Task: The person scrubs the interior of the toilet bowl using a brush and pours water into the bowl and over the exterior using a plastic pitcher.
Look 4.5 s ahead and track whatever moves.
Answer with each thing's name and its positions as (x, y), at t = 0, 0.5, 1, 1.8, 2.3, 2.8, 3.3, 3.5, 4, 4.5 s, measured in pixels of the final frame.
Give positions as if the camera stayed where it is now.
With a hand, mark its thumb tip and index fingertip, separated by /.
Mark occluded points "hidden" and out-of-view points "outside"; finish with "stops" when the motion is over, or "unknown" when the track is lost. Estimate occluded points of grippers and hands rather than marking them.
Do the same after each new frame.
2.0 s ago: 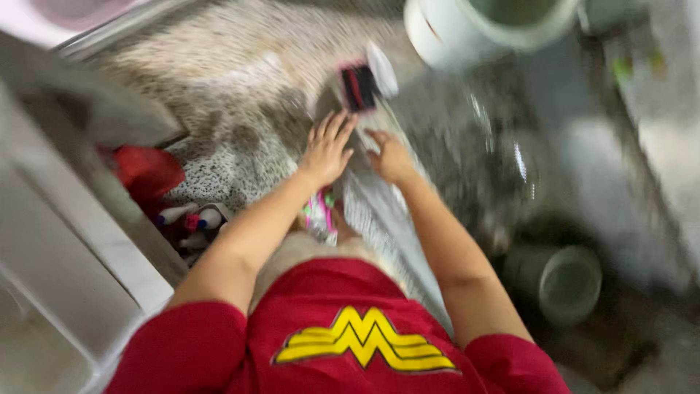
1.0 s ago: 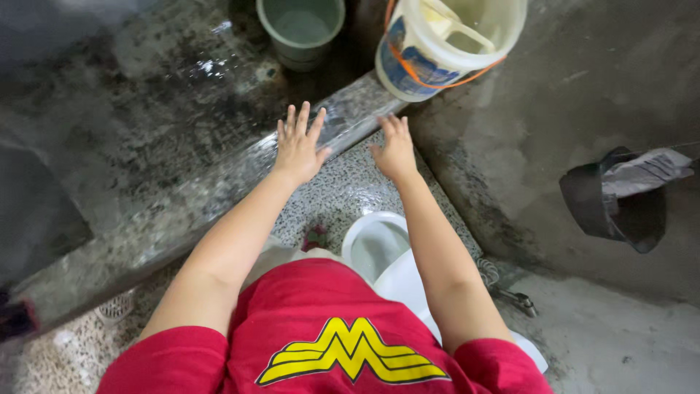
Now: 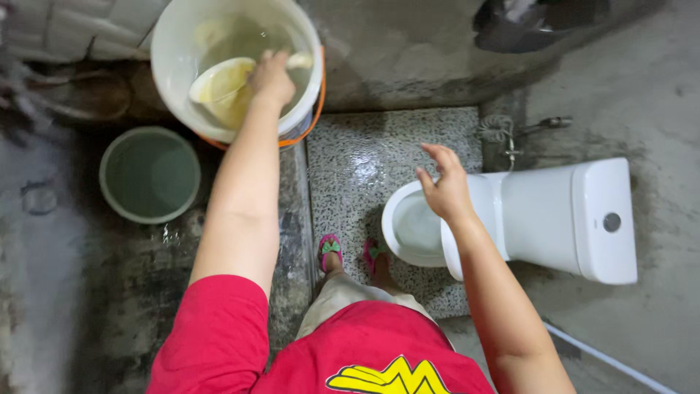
yellowish plastic water dipper: (230, 90) (251, 95) (207, 76) (214, 106) (222, 101) (215, 70) (369, 72) (556, 156) outside outside
left hand: (285, 74)/(285, 45) (272, 60)/(274, 60) (283, 83)/(292, 80) (276, 116)/(278, 104) (226, 143)/(216, 120) (231, 161)/(200, 134) (369, 149)/(371, 119) (450, 195)/(468, 165) (584, 251)/(578, 221) (580, 216)/(573, 214)
right hand: (418, 170)/(425, 146) (424, 172)/(431, 147) (330, 92)/(324, 91) (282, 118)/(281, 128) (250, 119)/(266, 114) (237, 77)/(248, 90) (410, 89)/(412, 104) (540, 188)/(535, 194) (665, 318)/(670, 315) (657, 318)/(667, 312)

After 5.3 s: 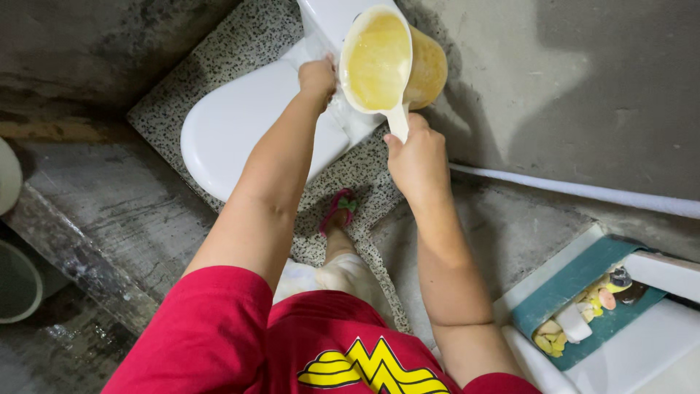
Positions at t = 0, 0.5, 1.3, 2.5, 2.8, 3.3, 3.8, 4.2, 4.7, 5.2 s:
yellowish plastic water dipper: (388, 63) (349, 82) (224, 96) (249, 109) (332, 52) (380, 86) (402, 66) (407, 69) (416, 100) (365, 15)
white toilet lid: (252, 129) (252, 129) (260, 157) (247, 116) (287, 85) (319, 66) (320, 65) (314, 65) (325, 69) (321, 75)
left hand: (328, 51)/(335, 70) (315, 69)/(327, 71) (231, 100)/(212, 97) (250, 124)/(198, 121) (324, 64)/(272, 30) (380, 103)/(374, 104) (376, 84)/(365, 79) (362, 73)/(349, 77) (365, 154)/(364, 149) (338, 67)/(332, 23)
right hand: (387, 133)/(402, 123) (361, 152)/(374, 139) (250, 144)/(259, 133) (290, 166)/(303, 154) (359, 138)/(371, 124) (404, 156)/(416, 148) (414, 149)/(426, 138) (430, 153)/(441, 145) (411, 175)/(422, 166) (363, 121)/(371, 105)

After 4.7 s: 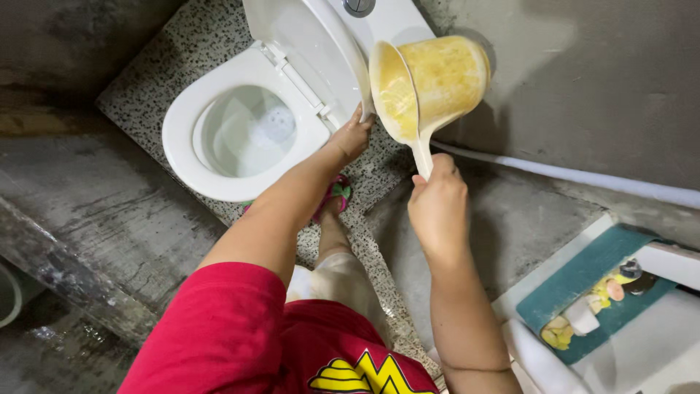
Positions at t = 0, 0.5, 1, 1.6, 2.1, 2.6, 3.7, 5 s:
yellowish plastic water dipper: (424, 88) outside outside outside outside outside (236, 35) (283, 69)
left hand: (361, 144)/(360, 138) (331, 49)/outside (348, 44)/(325, 5) (87, 160)/(73, 144) outside outside (248, 75)/(262, 72) (300, 99)/(311, 95)
right hand: (419, 174)/(431, 164) (365, 116)/(375, 98) (349, 107)/(341, 83) outside outside outside (322, 7)/outside (315, 76)/(305, 68)

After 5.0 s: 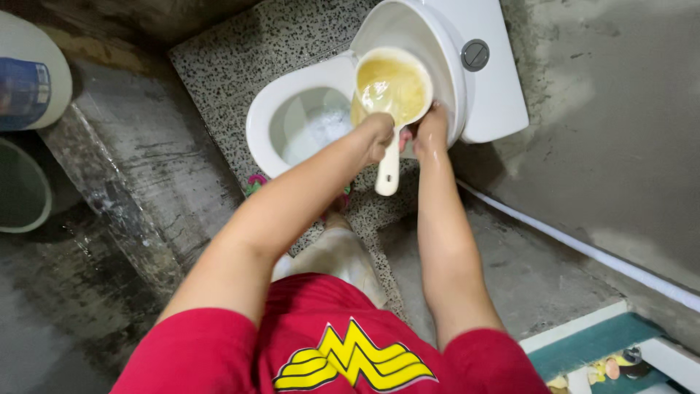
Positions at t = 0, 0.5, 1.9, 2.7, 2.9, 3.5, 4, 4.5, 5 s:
yellowish plastic water dipper: (390, 90) (385, 104) (403, 140) (508, 175) (506, 174) (377, 229) (382, 147) (264, 163) (288, 35)
white toilet seat ring: (306, 123) (306, 123) (330, 105) (403, 88) (412, 98) (400, 90) stops
left hand: (395, 120)/(405, 119) (364, 151)/(360, 155) (308, 172)/(313, 147) (447, 147)/(440, 142) (435, 94)/(434, 95) (365, 170)/(375, 158) (391, 67)/(396, 66) (225, 116)/(224, 107) (207, 143)/(205, 128)
right hand: (419, 106)/(410, 96) (383, 151)/(383, 152) (411, 210)/(425, 195) (482, 235)/(498, 233) (480, 228)/(495, 230) (376, 270)/(394, 256) (406, 190)/(410, 184) (283, 175)/(284, 171) (323, 69)/(310, 73)

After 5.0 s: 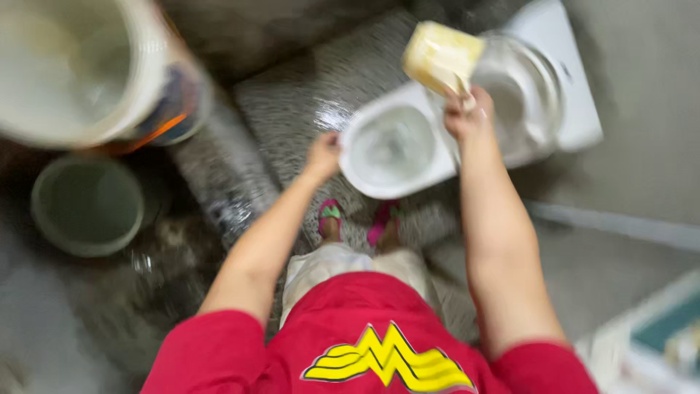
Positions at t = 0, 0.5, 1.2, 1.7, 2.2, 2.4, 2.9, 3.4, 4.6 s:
yellowish plastic water dipper: (442, 59) (71, 76) (62, 60) (175, 5) (420, 117) (480, 121) (477, 125) (443, 153) (468, 155)
left hand: (345, 146)/(340, 135) (274, 131)/(264, 118) (225, 163)/(220, 155) (170, 64)/(235, 43) (417, 143)/(424, 143) (473, 147)/(477, 150) (467, 151)/(471, 156) (438, 185)/(441, 190) (468, 198)/(463, 188)
right hand: (468, 84)/(455, 88) (135, 56)/(134, 42) (83, 45)/(100, 61) (242, 73)/(249, 71) (456, 151)/(446, 155) (509, 128)/(497, 123) (504, 152)/(500, 147) (502, 159)/(498, 171) (499, 163)/(503, 167)

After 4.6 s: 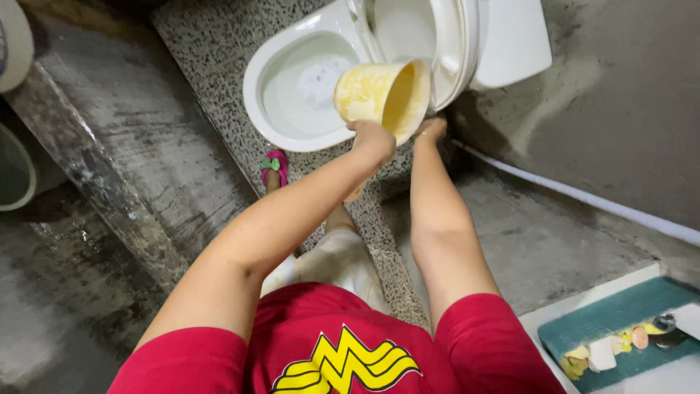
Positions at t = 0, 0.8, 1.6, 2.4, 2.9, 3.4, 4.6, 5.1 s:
yellowish plastic water dipper: (383, 98) (334, 106) (316, 111) (373, 96) (358, 111) (279, 76) hidden outside
left hand: (381, 155)/(379, 142) (359, 136)/(360, 136) (333, 132)/(343, 136) (291, 113)/(286, 108) (264, 124)/(260, 115) (232, 134)/(228, 128) (45, 106)/(51, 95) (29, 132)/(36, 122)
right hand: (431, 108)/(438, 113) (391, 120)/(380, 122) (331, 148)/(327, 152) (383, 117)/(377, 121) (344, 120)/(343, 113) (296, 114)/(297, 103) unknown

